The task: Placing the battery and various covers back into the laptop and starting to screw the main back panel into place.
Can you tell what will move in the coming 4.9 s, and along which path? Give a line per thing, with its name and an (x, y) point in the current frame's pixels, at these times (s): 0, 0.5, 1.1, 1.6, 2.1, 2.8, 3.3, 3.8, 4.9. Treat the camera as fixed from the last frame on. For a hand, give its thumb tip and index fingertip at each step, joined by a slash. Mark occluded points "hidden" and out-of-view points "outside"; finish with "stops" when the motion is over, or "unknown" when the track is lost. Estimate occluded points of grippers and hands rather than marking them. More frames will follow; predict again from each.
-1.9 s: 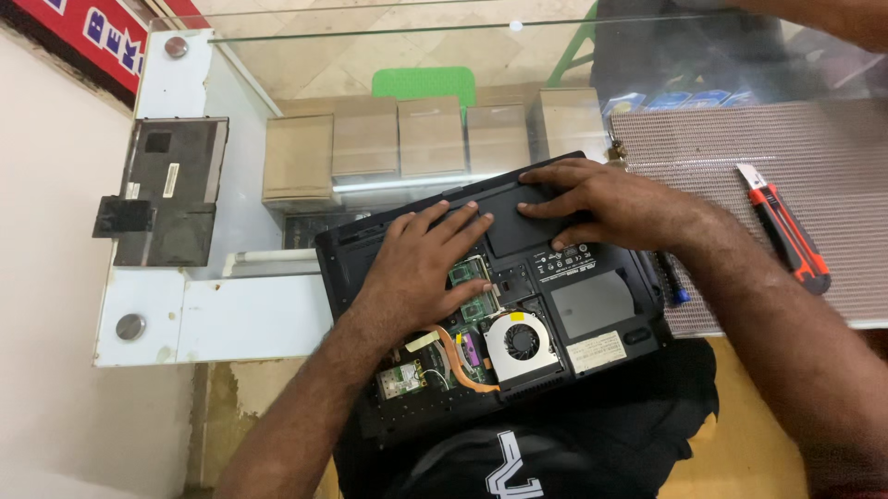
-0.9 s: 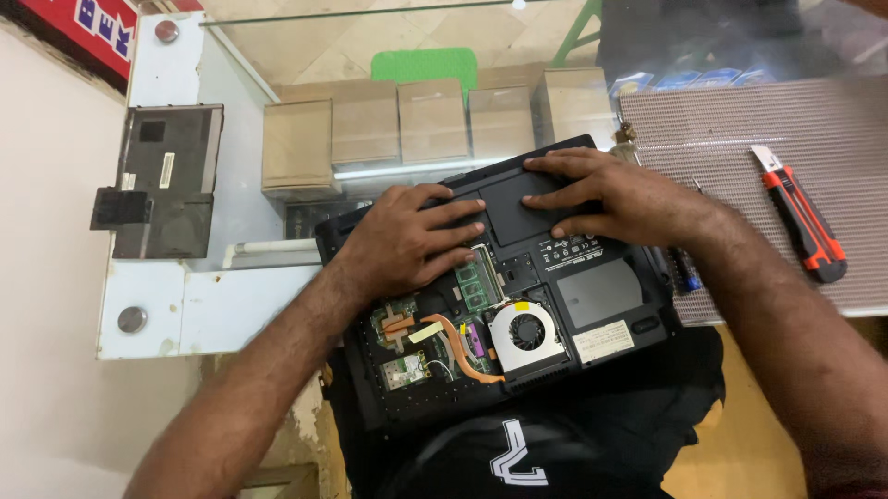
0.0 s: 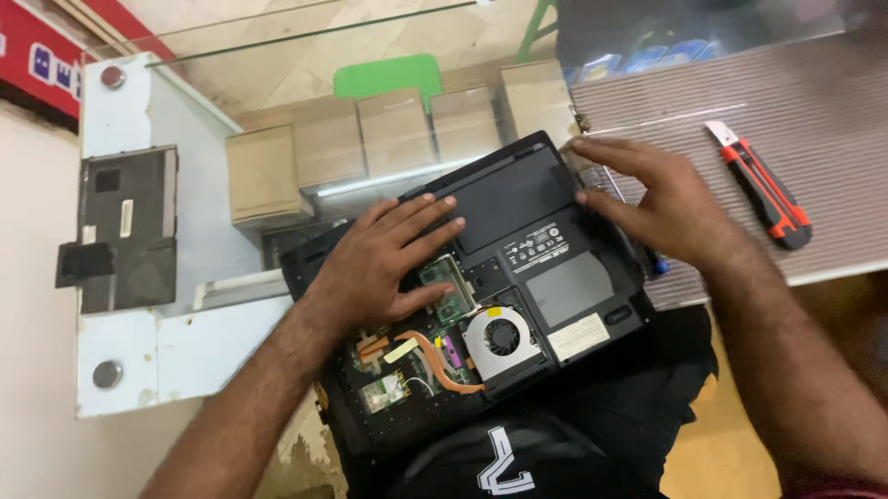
left hand: (457, 288)/(467, 224) (476, 311)/(492, 230) (471, 281)/(458, 201) (473, 274)/(462, 202) (469, 272)/(456, 224) (448, 254)/(452, 241) (442, 254)/(452, 238) (440, 256)/(455, 235) (440, 251)/(441, 242)
right hand: (581, 202)/(572, 149) (562, 258)/(568, 198) (560, 225)/(571, 183) (563, 204)/(575, 177) (559, 207)/(571, 184) stops

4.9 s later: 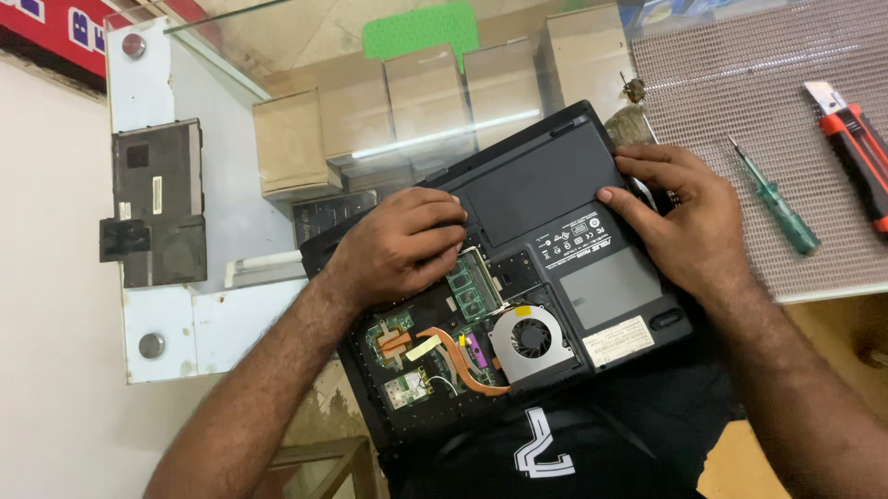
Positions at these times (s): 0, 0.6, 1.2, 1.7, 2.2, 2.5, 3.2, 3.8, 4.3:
black rectangular laptop battery: (538, 183) (538, 183) (532, 190) (565, 185) (577, 178) (580, 177) (599, 164) (553, 182) (555, 186)
left hand: (462, 244)/(464, 234) (472, 243)/(473, 217) (471, 218)/(469, 163) (607, 214)/(628, 170) (618, 206)/(632, 164) (616, 202)/(645, 144) (636, 207)/(650, 99) (544, 240)/(546, 136) (544, 245)/(542, 152)
right hand: (603, 196)/(616, 163) (600, 206)/(613, 163) (620, 322)/(657, 243) (619, 329)/(668, 253) (628, 316)/(665, 249) (628, 316)/(671, 250) (654, 238)/(672, 147) (666, 169)/(630, 132) (658, 205)/(656, 169)

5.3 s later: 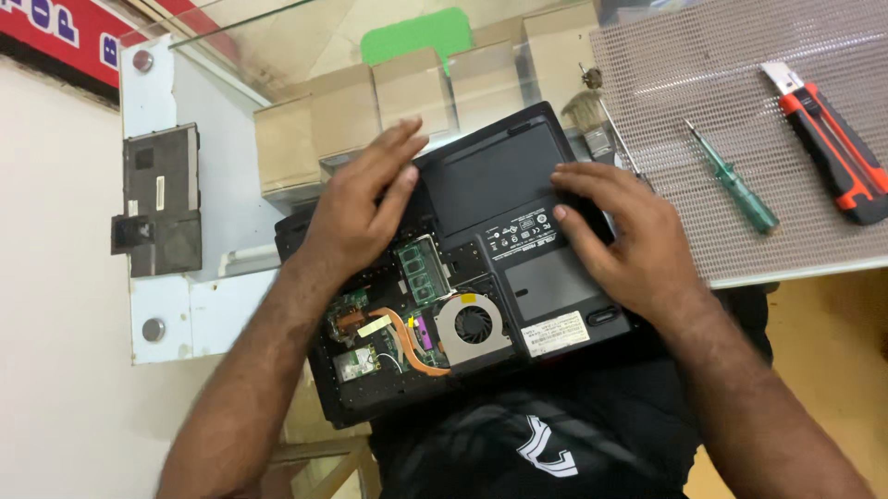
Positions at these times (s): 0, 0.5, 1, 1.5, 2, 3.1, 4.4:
left hand: (414, 175)/(425, 133) (445, 250)/(446, 197) (483, 246)/(482, 185) (475, 237)/(456, 176) (420, 298)/(387, 227) (303, 364)/(290, 302) (314, 362)/(291, 297)
right hand: (558, 213)/(554, 179) (474, 290)/(479, 206) (478, 260)/(504, 167) (501, 259)/(538, 160) (465, 270)/(484, 168) (420, 314)/(426, 207) (485, 294)/(506, 202)

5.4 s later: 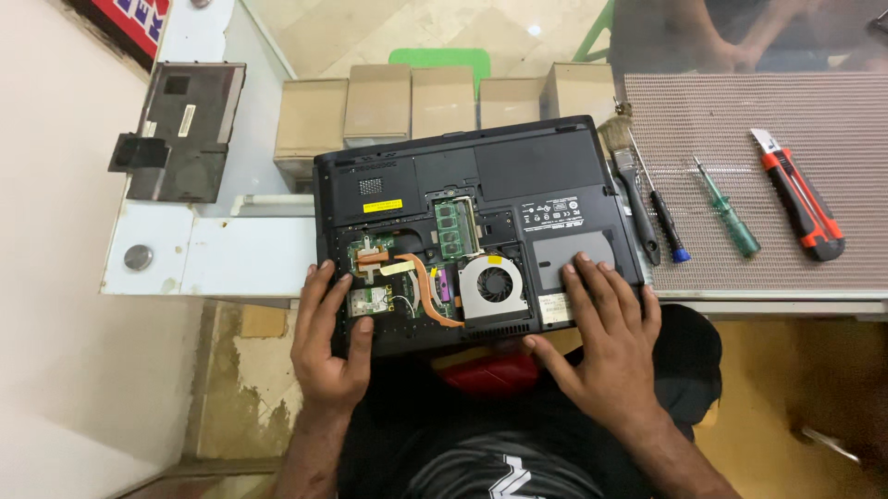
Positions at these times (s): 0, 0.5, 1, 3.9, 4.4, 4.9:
black laptop: (475, 238) (483, 235) (373, 280) stops
black plastic back panel: (183, 134) (183, 134) (183, 134) (148, 170) (37, 344) (46, 412)
black-handled paintbrush: (633, 191) (633, 191) (633, 191) (633, 191) (539, 243) (376, 332)
left hand: (365, 318)/(347, 278) (364, 313)/(353, 279) (361, 315)/(360, 298) (82, 187)/(70, 188) outside outside/(6, 480)
right hand: (530, 340)/(566, 269) (500, 374)/(552, 273) (572, 389)/(571, 376) (710, 279)/(715, 273) unknown

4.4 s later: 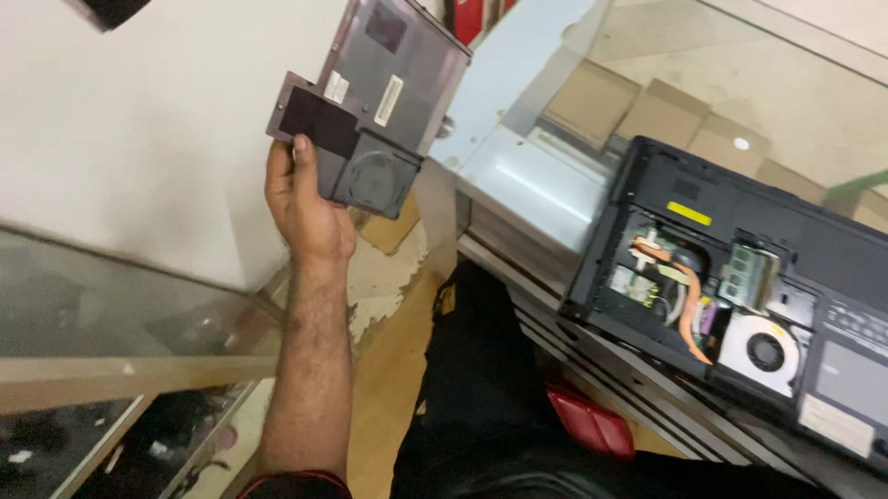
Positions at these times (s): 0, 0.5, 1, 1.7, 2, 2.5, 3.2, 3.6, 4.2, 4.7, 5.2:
black plastic back panel: (377, 105) (331, 163) (304, 199) (309, 194) (312, 194) (356, 205) (360, 223) (323, 209) (328, 209) (356, 210) (303, 198)
black-handled paintbrush: (826, 308) (759, 292) (387, 314) (363, 300) (378, 288) (397, 266) (441, 188) (401, 297) (440, 226) (404, 273) (455, 225)
left hand: (296, 137)/(295, 118) (272, 214)/(273, 192) (262, 257)/(263, 237) (267, 283)/(269, 262) (281, 273)/(279, 251) (296, 272)/(295, 245) (287, 280)/(287, 260) (253, 265)/(247, 241) (259, 271)/(253, 250) (281, 273)/(287, 256) (231, 257)/(228, 247)

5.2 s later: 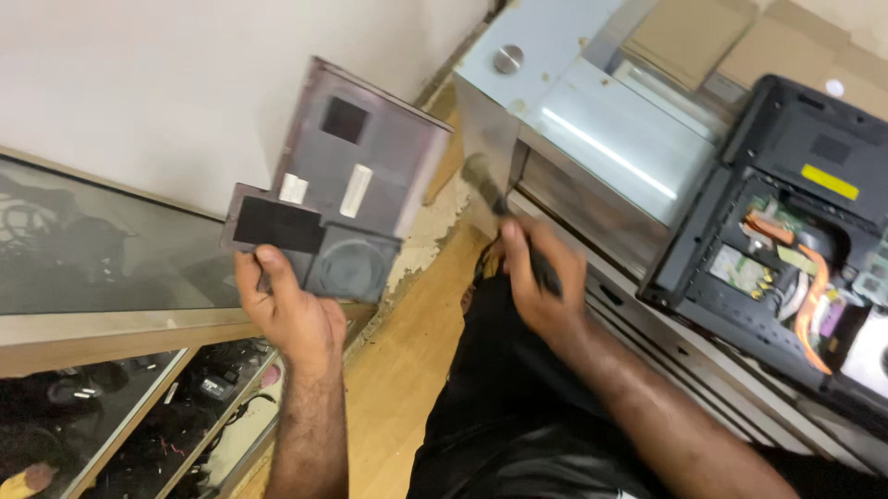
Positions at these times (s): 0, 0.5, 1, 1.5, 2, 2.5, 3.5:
black plastic back panel: (343, 190) (347, 183) (459, 221) (390, 189) (386, 194) (459, 240) (395, 228)
black-handled paintbrush: (508, 219) (478, 234) (545, 244) (450, 277) (529, 222) (492, 204) (493, 212)
left hand: (268, 249)/(265, 238) (328, 268)/(336, 246) (364, 323)/(308, 263) (353, 258)/(347, 236) (363, 297)/(360, 269) (356, 287)/(362, 240) (355, 278)/(351, 254)
right hand: (496, 235)/(480, 230) (496, 228)/(475, 230) (523, 230)/(514, 239) (488, 295)/(456, 299) (540, 229)/(510, 227) (509, 235)/(516, 219) (496, 268)/(481, 287)

